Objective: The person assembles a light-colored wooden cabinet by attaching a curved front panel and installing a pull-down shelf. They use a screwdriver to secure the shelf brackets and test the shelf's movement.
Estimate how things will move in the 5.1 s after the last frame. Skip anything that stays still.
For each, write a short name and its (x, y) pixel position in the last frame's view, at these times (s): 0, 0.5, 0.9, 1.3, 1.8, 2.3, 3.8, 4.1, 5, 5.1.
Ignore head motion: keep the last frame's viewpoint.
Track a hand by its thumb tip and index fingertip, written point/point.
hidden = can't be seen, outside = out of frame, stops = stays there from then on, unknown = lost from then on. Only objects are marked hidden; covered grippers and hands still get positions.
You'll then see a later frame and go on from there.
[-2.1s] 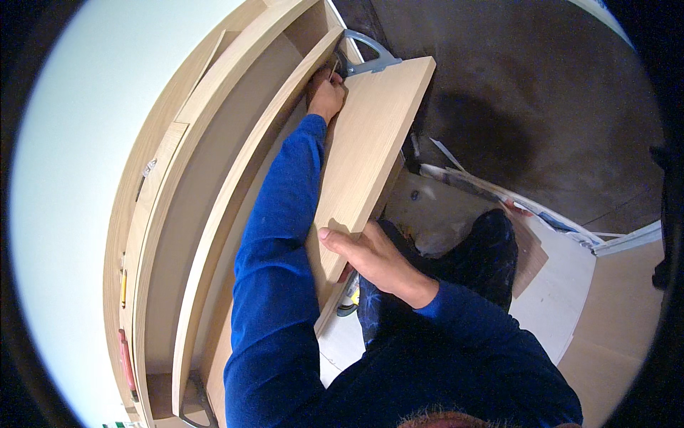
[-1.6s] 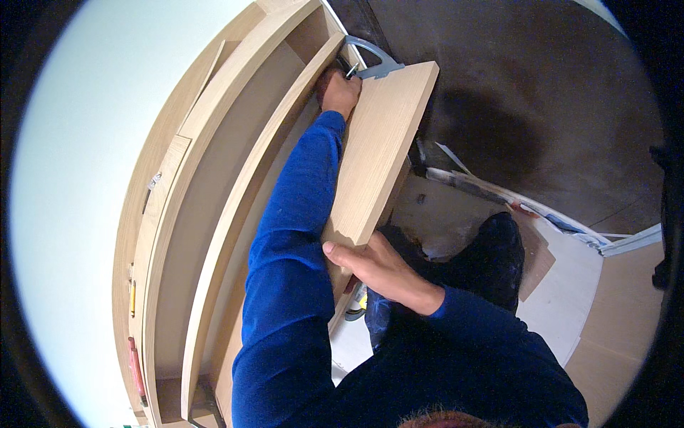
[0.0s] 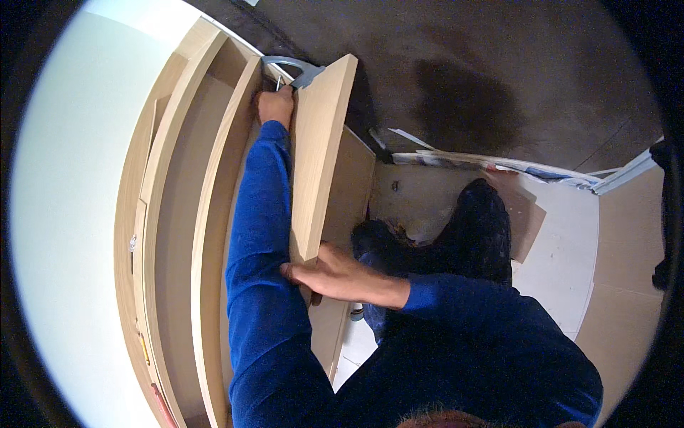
light wooden pull-down shelf panel with brackets: (312, 209) (312, 208) (304, 211) (306, 213) (289, 276) (289, 276) (281, 302) (277, 279) (296, 275) (293, 271)
black-handled screwdriver: (278, 88) (280, 83) (272, 96) (276, 95) (311, 93) (186, 215) hidden (123, 194) hidden hidden
dark metal screwdriver bit: (133, 262) (133, 262) (133, 262) (133, 262) (133, 262) (133, 262) (102, 250) (129, 199) (291, 76) (300, 79)
left hand: (290, 84)/(276, 99) (291, 86)/(278, 94) (280, 96)/(278, 91) (285, 93)/(284, 89) (314, 97)/(309, 100) (112, 258)/(151, 170) (318, 354)/(336, 323) (311, 361)/(310, 322) (311, 366)/(311, 333) (313, 364)/(314, 329)
right hand: (282, 269)/(291, 272) (280, 263)/(292, 268) (280, 269)/(288, 267) (281, 265)/(290, 268) (319, 248)/(331, 259) (194, 229)/(155, 223) (95, 231)/(99, 231) (123, 171)/(129, 169) (302, 67)/(286, 64) (309, 67)/(299, 71)

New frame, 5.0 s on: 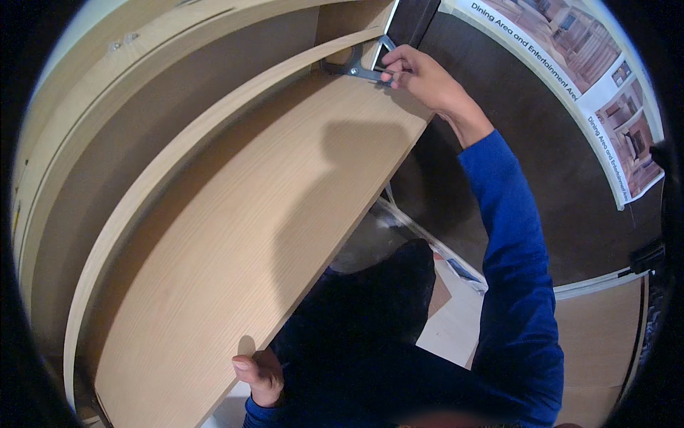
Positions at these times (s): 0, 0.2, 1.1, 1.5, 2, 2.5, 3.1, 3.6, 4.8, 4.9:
light wooden pull-down shelf panel with brackets: (240, 241) (241, 235) (242, 247) (239, 247) (194, 305) (221, 269) (212, 283) (181, 319) (199, 249) (222, 242)
dark metal screwdriver bit: (387, 72) (379, 77) (366, 69) (369, 65) hidden hidden hidden hidden hidden hidden
left hand: (228, 361)/(222, 317) (232, 359)/(228, 314) (252, 350)/(257, 320) (266, 339)/(272, 319) (306, 326)/(308, 296) (269, 355)/(267, 317) (261, 354)/(272, 298) (287, 306)/(298, 278) (218, 306)/(229, 280) (198, 306)/(200, 273)
right hand: (400, 75)/(388, 59) (393, 77)/(382, 72) (375, 66)/(373, 65) (379, 63)/(377, 61) (412, 60)/(411, 54) (388, 71)/(391, 61) (385, 67)/(386, 63) (418, 55)/(414, 50) (391, 64)/(379, 53) (385, 61)/(378, 57)

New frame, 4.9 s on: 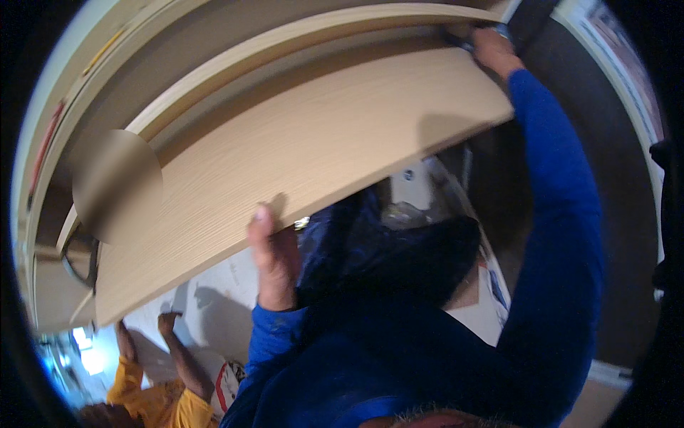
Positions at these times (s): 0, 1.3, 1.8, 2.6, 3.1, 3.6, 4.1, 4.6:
light wooden pull-down shelf panel with brackets: (294, 160) (308, 138) (277, 142) (307, 140) (309, 126) (260, 159) (283, 157) (343, 130)
dark metal screwdriver bit: hidden (457, 47) outside outside stops
left hand: (255, 207)/(264, 182) (258, 220)/(274, 187) (264, 221)/(285, 188) (283, 215)/(260, 197) (262, 194)/(238, 184) (242, 183)/(219, 179) (237, 185)/(217, 181) (231, 178)/(214, 174)
right hand: (480, 44)/(475, 38) (454, 48)/(462, 49) outside (380, 175)/(360, 143) (378, 150)/(354, 123) (431, 145)/(393, 120) (433, 145)/(410, 124) (411, 149)/(407, 128)

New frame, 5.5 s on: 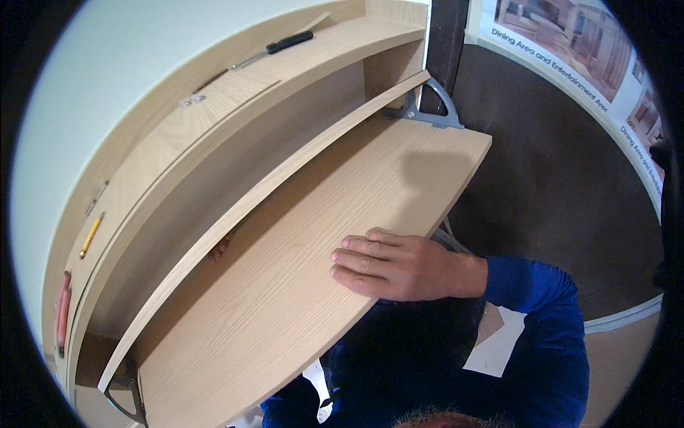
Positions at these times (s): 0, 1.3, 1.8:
light wooden pull-down shelf panel with brackets: (299, 262) (265, 327) (268, 327)
left hand: (239, 284)/(226, 284) (255, 258)/(247, 261) (264, 271)/(246, 272)
right hand: (359, 286)/(339, 269) (441, 228)/(401, 221) (458, 212)/(413, 212)

